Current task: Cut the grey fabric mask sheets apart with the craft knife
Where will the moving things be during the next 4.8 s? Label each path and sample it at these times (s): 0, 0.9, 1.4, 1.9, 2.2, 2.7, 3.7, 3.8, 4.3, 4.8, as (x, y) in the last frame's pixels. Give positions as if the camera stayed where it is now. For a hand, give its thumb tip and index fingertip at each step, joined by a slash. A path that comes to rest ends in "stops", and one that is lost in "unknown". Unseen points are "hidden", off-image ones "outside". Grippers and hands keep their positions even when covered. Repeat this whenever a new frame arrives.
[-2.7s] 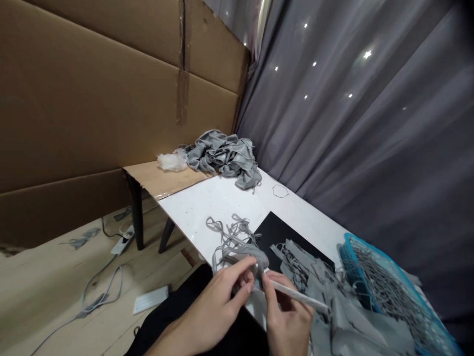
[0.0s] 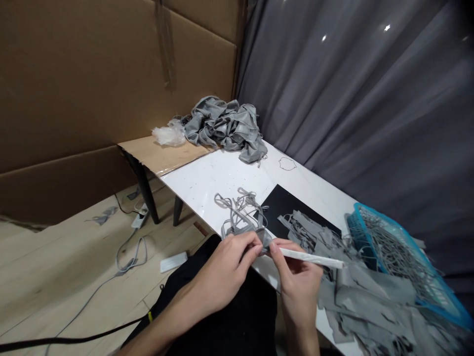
white craft knife: (309, 258) (471, 244) outside outside outside outside (350, 277) (348, 275) (311, 253) (307, 256)
tangle of thin grey fabric strips: (241, 218) (272, 231) (261, 223) (248, 214) (252, 216) (252, 220) (249, 220) stops
left hand: (263, 245)/(258, 260) (257, 242)/(249, 262) unknown
right hand: (272, 245)/(269, 251) (426, 232)/(435, 239) outside outside (409, 311)/(399, 310) (423, 292)/(414, 294) (326, 254)/(318, 253) (314, 252)/(308, 253) (282, 245)/(277, 250) (271, 243)/(268, 250)

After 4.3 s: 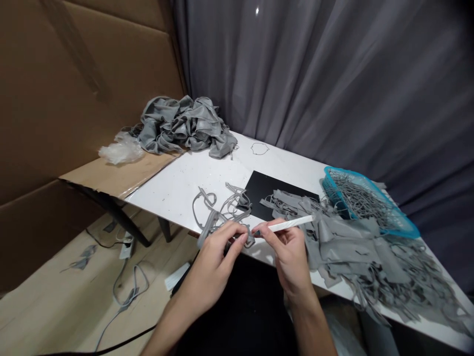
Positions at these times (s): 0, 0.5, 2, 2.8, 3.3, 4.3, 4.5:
white craft knife: (287, 224) (283, 229) (465, 232) (310, 221) (257, 242) outside (473, 70)
tangle of thin grey fabric strips: (224, 215) (222, 215) (248, 222) (223, 227) (204, 227) (266, 175) (274, 181)
left hand: (248, 234)/(251, 243) (242, 232)/(244, 248) (206, 205)/(204, 218) (196, 210)/(192, 203) (177, 218)/(153, 188) (158, 127)/(176, 126) (171, 134)/(191, 163)
right hand: (260, 226)/(259, 232) (250, 228)/(249, 235) (422, 212)/(417, 215) (280, 224)/(282, 233) (242, 238)/(236, 245) (380, 80)/(350, 114) (369, 81)/(344, 115)

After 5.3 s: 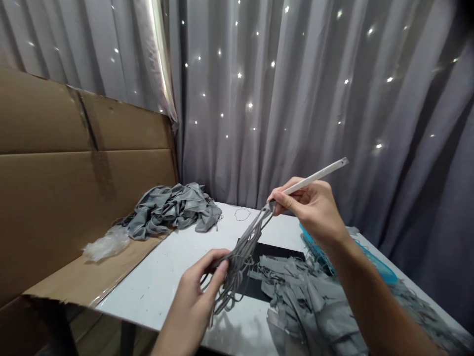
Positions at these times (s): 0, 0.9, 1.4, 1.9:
white craft knife: (311, 179) (311, 186) (394, 154) (409, 183)
tangle of thin grey fabric strips: (238, 259) (225, 265) (274, 246) hidden
left hand: (233, 260)/(236, 254) (209, 253)/(211, 252) (229, 262)/(229, 269) (221, 261)/(226, 268)
right hand: (268, 191)/(272, 199) (275, 199)/(279, 205) (313, 172)/(323, 179) (338, 194)/(348, 201)

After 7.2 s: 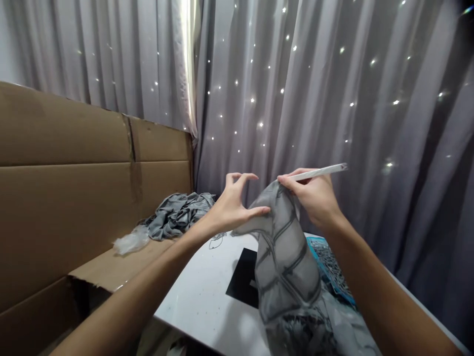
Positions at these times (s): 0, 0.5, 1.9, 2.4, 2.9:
white craft knife: (315, 173) (302, 180) (247, 313) (269, 312) (288, 311)
grey fabric mask sheet: (285, 259) (265, 243) (227, 261) (222, 298) (230, 270)
left hand: (270, 209)/(259, 180) (261, 197)/(271, 193) (200, 258)/(209, 263) (158, 316)/(182, 307) (181, 237)/(194, 237)
right hand: (273, 174)/(281, 181) (269, 187)/(275, 190) (238, 288)/(243, 304) unknown

